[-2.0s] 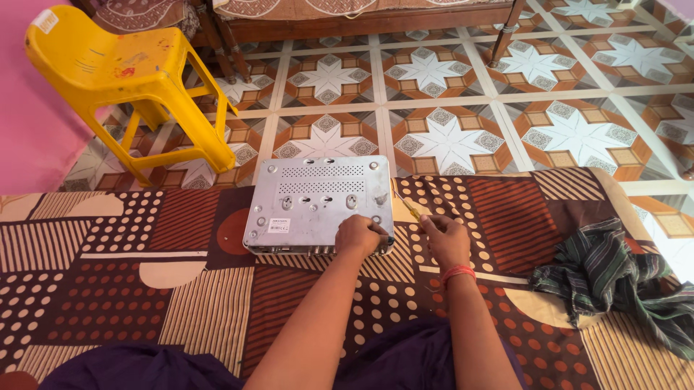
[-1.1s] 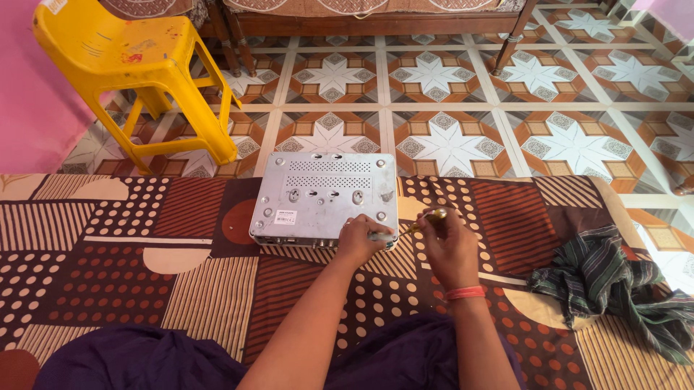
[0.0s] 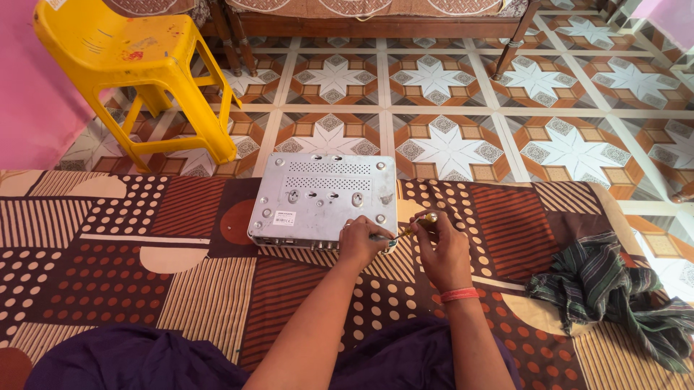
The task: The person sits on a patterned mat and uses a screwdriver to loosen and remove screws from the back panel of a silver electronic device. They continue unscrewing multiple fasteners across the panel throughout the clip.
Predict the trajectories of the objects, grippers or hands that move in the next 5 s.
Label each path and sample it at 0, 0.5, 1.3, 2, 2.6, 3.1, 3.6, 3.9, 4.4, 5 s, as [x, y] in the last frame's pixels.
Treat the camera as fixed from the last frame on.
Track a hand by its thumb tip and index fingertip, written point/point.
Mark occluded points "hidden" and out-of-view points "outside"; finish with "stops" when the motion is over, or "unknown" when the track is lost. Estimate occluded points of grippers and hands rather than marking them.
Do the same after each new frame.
yellow-handled screwdriver: [416, 225] [416, 225] [409, 218] [407, 218] [397, 216] [401, 216] [410, 219] stops
right hand: [415, 225]/[420, 219] [415, 225]/[419, 219] [402, 217]/[416, 221] [409, 210]/[415, 199] [403, 206]/[401, 193] [400, 203]/[417, 201] [407, 204]/[422, 199] [403, 201]/[422, 209] [410, 208]/[405, 193] [401, 208]/[412, 206]

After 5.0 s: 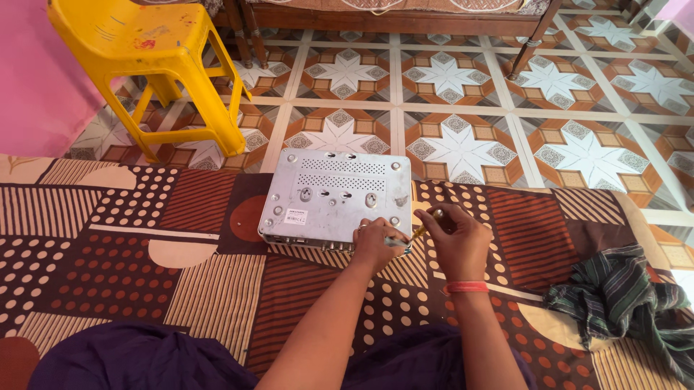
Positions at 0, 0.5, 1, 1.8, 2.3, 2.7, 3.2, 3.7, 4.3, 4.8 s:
right hand: [419, 213]/[430, 211] [405, 211]/[433, 219] [416, 220]/[424, 203] [433, 214]/[428, 198] [420, 207]/[442, 220] [435, 213]/[426, 200] [415, 221]/[416, 216] [416, 222]/[423, 224] [423, 237]/[437, 233] [417, 229]/[428, 235]

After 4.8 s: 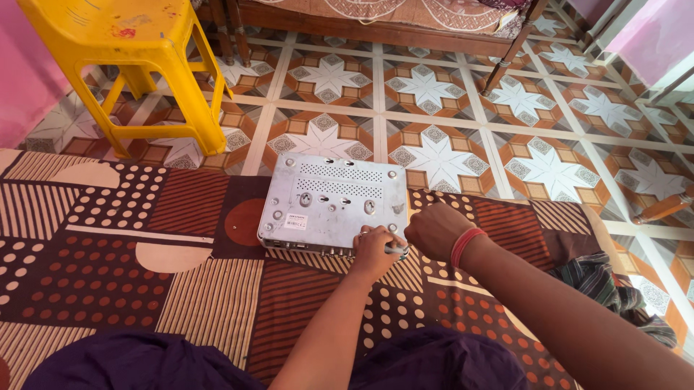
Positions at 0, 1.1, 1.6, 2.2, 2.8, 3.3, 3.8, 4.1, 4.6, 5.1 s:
right hand: [421, 236]/[431, 242] [413, 237]/[420, 237] [422, 228]/[424, 232] [422, 226]/[433, 223] [418, 235]/[417, 234] [412, 223]/[415, 217] [432, 223]/[443, 236] [428, 232]/[436, 234] [427, 237]/[434, 234] [418, 232]/[428, 241]

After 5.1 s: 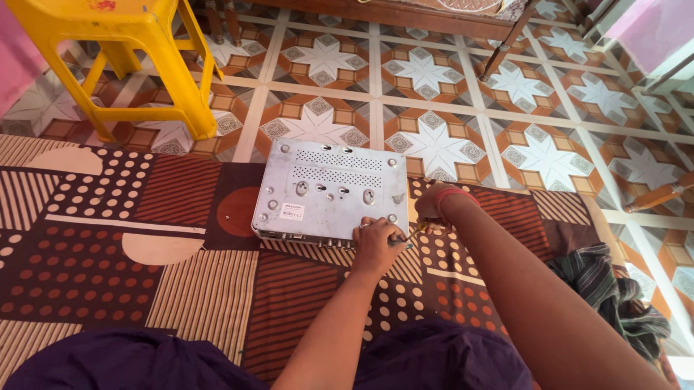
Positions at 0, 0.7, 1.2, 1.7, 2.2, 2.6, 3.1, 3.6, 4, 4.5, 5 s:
right hand: [419, 224]/[428, 233] [446, 234]/[453, 235] [424, 227]/[425, 227] [425, 228]/[427, 235] [428, 236]/[430, 231] [421, 233]/[423, 227] [430, 231]/[431, 224] [434, 225]/[436, 220] [422, 223]/[426, 232] [422, 224]/[427, 232] [432, 224]/[436, 226]

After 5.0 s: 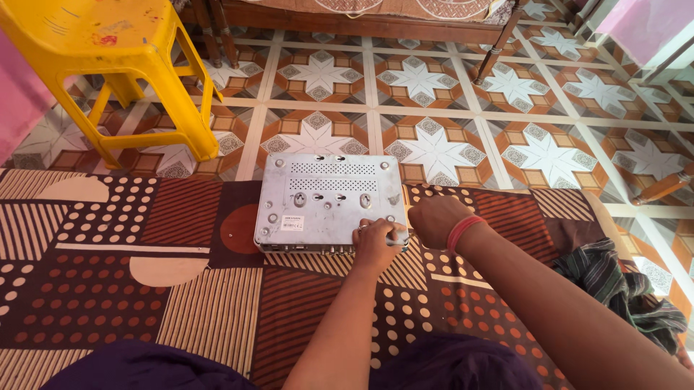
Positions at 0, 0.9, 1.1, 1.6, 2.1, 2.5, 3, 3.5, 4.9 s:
yellow-handled screwdriver: hidden hidden [427, 229] [433, 214] [433, 214] [430, 212] [426, 209] [429, 207] [428, 213]
left hand: [401, 250]/[405, 233] [402, 243]/[397, 243] [403, 243]/[399, 242] [400, 244]/[399, 242] [407, 248]/[404, 217] [408, 248]/[403, 206] [407, 248]/[406, 215] [404, 249]/[404, 241] [402, 252]/[406, 238]
right hand: [426, 227]/[430, 228] [403, 204]/[407, 207] [428, 215]/[438, 222] [430, 209]/[442, 212] [434, 207]/[432, 201] [424, 210]/[435, 209] [417, 205]/[442, 208] [415, 202]/[439, 203] [421, 208]/[438, 206]

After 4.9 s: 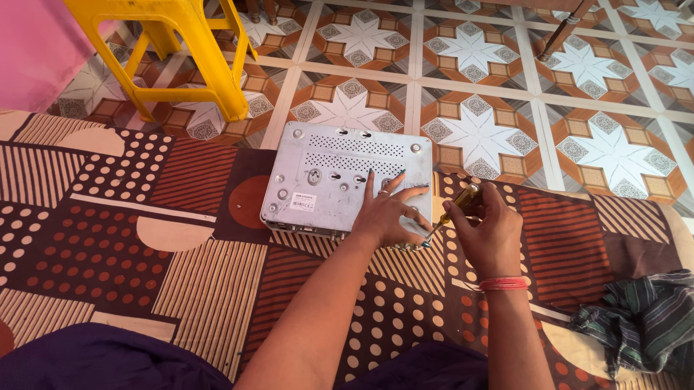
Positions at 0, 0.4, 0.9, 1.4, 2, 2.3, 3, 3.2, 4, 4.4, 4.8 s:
yellow-handled screwdriver: [454, 209] [455, 209] [460, 210] [487, 207] [452, 218] [442, 217] [449, 224] [448, 223] [445, 223] stops
left hand: [420, 247]/[426, 232] [419, 246]/[427, 233] [420, 246]/[427, 233] [422, 239]/[425, 233] [424, 221]/[418, 224] [419, 215]/[414, 220] [424, 215]/[417, 225] stops
right hand: [447, 202]/[467, 202] [447, 201]/[467, 203] [453, 204]/[472, 200] [484, 193]/[490, 192] [436, 225]/[439, 223] [421, 228]/[429, 224] [435, 235]/[450, 246] [434, 234]/[450, 240] [430, 235]/[445, 242] stops

